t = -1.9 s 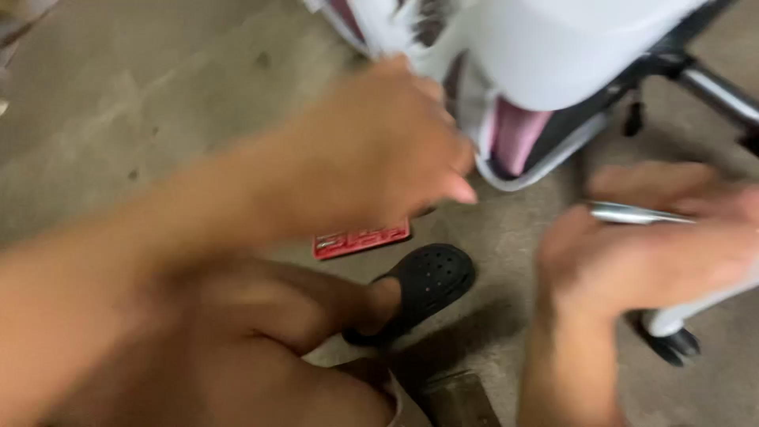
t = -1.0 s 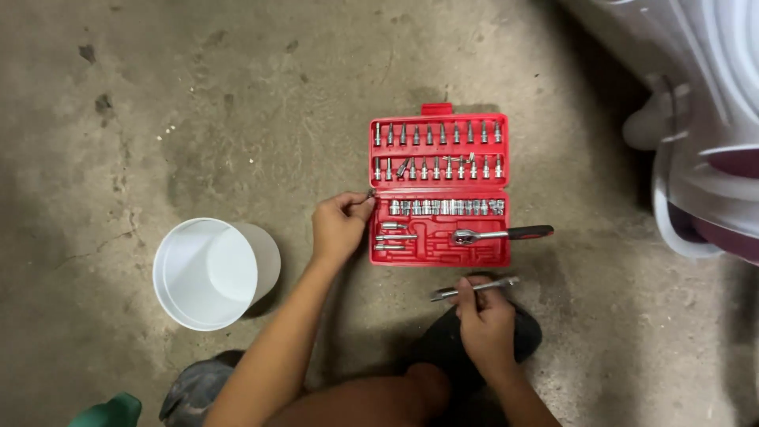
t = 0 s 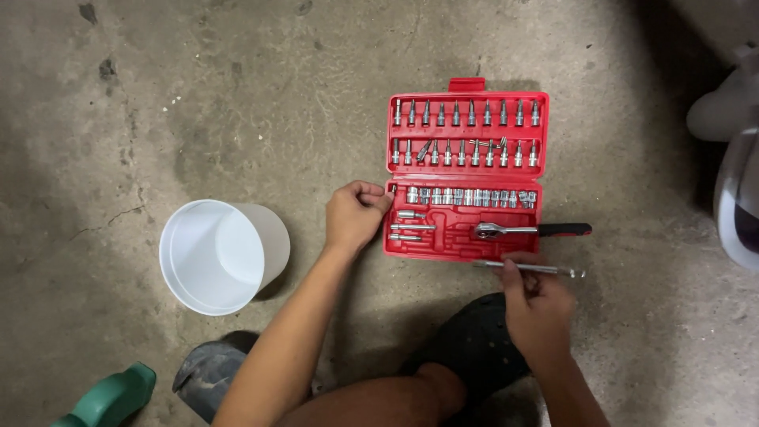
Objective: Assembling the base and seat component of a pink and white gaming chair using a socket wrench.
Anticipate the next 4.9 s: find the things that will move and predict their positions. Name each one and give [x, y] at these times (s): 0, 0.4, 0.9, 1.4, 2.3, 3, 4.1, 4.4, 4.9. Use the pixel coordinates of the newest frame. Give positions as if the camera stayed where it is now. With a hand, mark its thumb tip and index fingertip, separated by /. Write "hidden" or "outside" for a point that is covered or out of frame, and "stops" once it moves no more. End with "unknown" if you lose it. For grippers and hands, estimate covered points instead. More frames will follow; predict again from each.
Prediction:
chrome socket extension bar: [530, 268] [530, 262] [499, 266] [457, 283] [446, 261] [440, 253] [434, 254] [452, 263] [429, 256]
left hand: [388, 196]/[380, 195] [388, 197]/[378, 197] [465, 280]/[466, 264] [435, 291]/[423, 280] [409, 259]/[405, 248] [398, 254]/[398, 245] [398, 259]/[389, 247] [435, 276]/[418, 251] [413, 257]/[414, 249]
right hand: [507, 265]/[507, 259] [510, 260]/[509, 255] [498, 264]/[478, 259] [491, 293]/[494, 283] [481, 273]/[484, 262] [472, 260]/[474, 252] [469, 266]/[475, 252] [465, 269]/[477, 251] [475, 266]/[488, 245]

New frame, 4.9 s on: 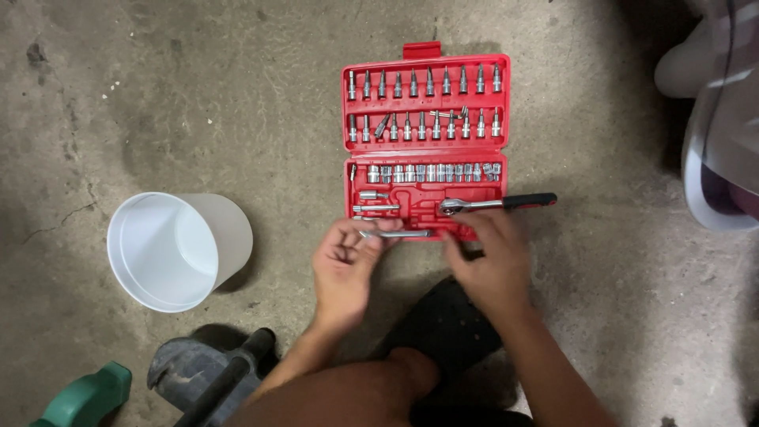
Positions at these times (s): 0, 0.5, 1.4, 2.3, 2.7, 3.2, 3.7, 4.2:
chrome socket extension bar: [393, 234] [383, 222] [398, 256] [401, 259] [427, 281] [469, 220] [504, 222] [508, 233]
ratchet wrench with black and red handle: [499, 203] [479, 205] [449, 257] [442, 258] [449, 289] [521, 277] [540, 299] [552, 303]
chrome bit socket: [382, 126] [382, 126] [382, 126] [382, 126] [382, 126] [399, 135] [417, 145] [436, 183]
left hand: [376, 237]/[377, 228] [327, 206]/[343, 198] [416, 260]/[419, 247] [423, 267]/[412, 244] [427, 287]/[411, 285] [386, 120]/[372, 107] [417, 150]/[419, 138] [434, 178]/[437, 172]
right hand: [444, 240]/[456, 218] [467, 212]/[476, 209] [461, 245]/[443, 264] [446, 264]/[437, 257] [440, 303]/[433, 275] [522, 269]/[520, 255] [544, 250]/[537, 237] [552, 260]/[546, 247]

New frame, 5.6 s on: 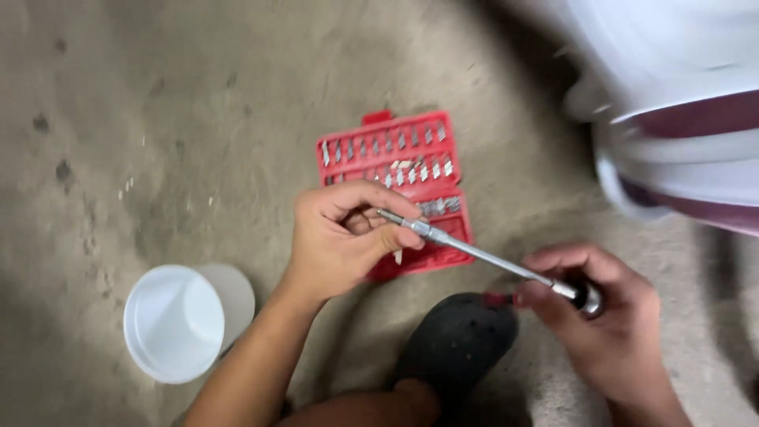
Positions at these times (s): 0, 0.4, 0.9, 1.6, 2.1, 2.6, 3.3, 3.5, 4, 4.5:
chrome socket extension bar: [493, 260] outside outside outside outside outside outside outside outside outside
ratchet wrench with black and red handle: [557, 297] outside outside outside outside outside outside outside outside outside
chrome bit socket: [401, 221] [757, 357] outside outside outside outside outside outside outside outside
left hand: [411, 233]/[409, 212] [718, 347]/[742, 328] unknown
right hand: [531, 284]/[532, 266] outside outside outside outside outside outside outside outside outside

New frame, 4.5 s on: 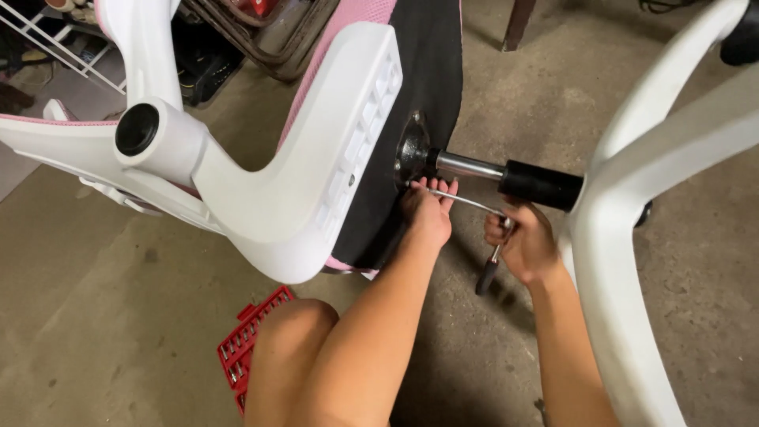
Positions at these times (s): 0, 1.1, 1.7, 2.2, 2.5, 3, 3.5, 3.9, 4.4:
chrome socket extension bar: [470, 203] [464, 200] [460, 202] [469, 203] [462, 208] [449, 211] stops
ratchet wrench with black and red handle: [496, 254] [490, 250] [489, 230] [493, 252] [482, 280] [507, 263] [518, 268] [516, 280] [536, 244]
chrome bit socket: [421, 187] [421, 186] [413, 185] [418, 178] [398, 163] [364, 167] [360, 175] stops
left hand: [415, 181]/[429, 177] [413, 180]/[424, 177] [417, 180]/[420, 177] [419, 173]/[431, 168] [395, 163]/[416, 149] [355, 163]/[377, 149] [357, 165]/[371, 168] [353, 162]/[370, 163] [358, 163]/[369, 172]
right hand: [498, 206]/[502, 212] [508, 199]/[489, 220] [488, 222]/[483, 216] [507, 222]/[494, 217] [508, 233]/[501, 234] [502, 233]/[505, 235] [506, 226]/[531, 225] [502, 221]/[524, 227] [495, 229]/[532, 227]

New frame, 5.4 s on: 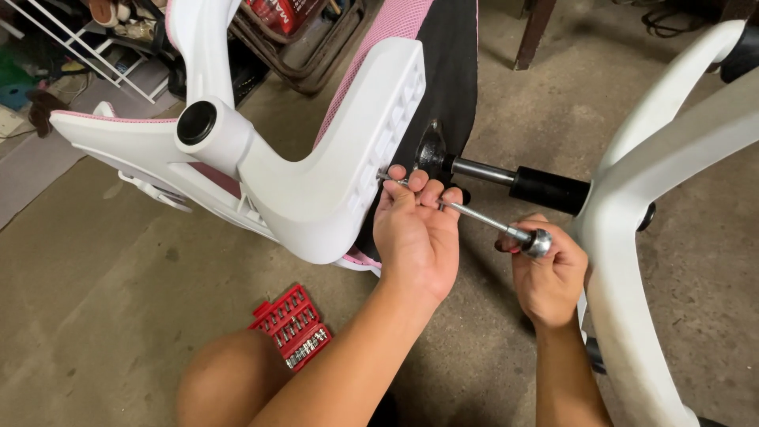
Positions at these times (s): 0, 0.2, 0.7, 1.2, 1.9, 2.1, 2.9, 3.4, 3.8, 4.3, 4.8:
chrome socket extension bar: [470, 212] [470, 214] [470, 218] [475, 223] [474, 215] [474, 215] [467, 201] stops
ratchet wrench with black and red handle: [524, 243] [526, 247] [527, 255] [534, 262] [531, 258] [533, 260] [526, 246] [531, 226] [535, 225] [533, 228] [530, 232]
chrome bit socket: [393, 179] [393, 180] [395, 181] [409, 185] [403, 181] [402, 178] [394, 178] stops
left hand: [389, 173]/[403, 172] [388, 174]/[402, 171] [390, 175]/[404, 172] [404, 177]/[416, 177] [396, 177]/[411, 173] [394, 173]/[409, 169] stops
right hand: [543, 243]/[516, 228] [541, 248]/[519, 231] [541, 258]/[526, 241] [539, 270]/[537, 267] [558, 256]/[561, 256] [541, 280]/[561, 259] [534, 241]/[538, 234] [542, 237]/[551, 217] [543, 231]/[549, 220] [541, 227]/[548, 224] [543, 229]/[555, 226]

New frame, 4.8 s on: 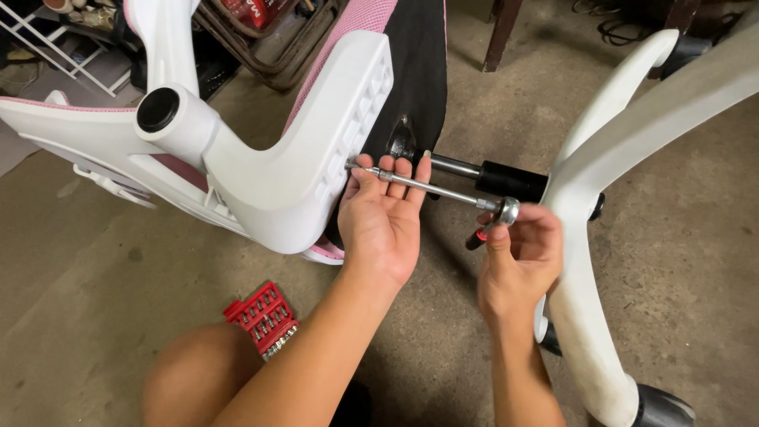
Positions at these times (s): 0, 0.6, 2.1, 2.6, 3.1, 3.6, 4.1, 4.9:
chrome socket extension bar: [436, 190] [449, 195] [470, 210] [473, 205] [449, 206] [438, 184] [439, 189] [437, 191]
ratchet wrench with black and red handle: [492, 227] [496, 273] [537, 238] [516, 264] [517, 291] [484, 269] [484, 264] [483, 261]
chrome bit socket: [363, 168] [378, 169] [392, 183] [394, 182] [377, 179] [362, 169] [364, 174] [360, 177]
left hand: [358, 164]/[372, 161] [370, 164]/[384, 160] [387, 172]/[397, 180] [388, 171]/[400, 177] [373, 167]/[383, 167] [371, 159]/[365, 160] [360, 168]/[365, 168] [376, 164]/[359, 175]
right hand: [504, 224]/[515, 221] [511, 233]/[516, 207] [537, 241]/[543, 207] [552, 223]/[534, 219] [524, 203]/[500, 209] [501, 180]/[495, 192] [502, 191]/[502, 192] [497, 195]/[501, 187]

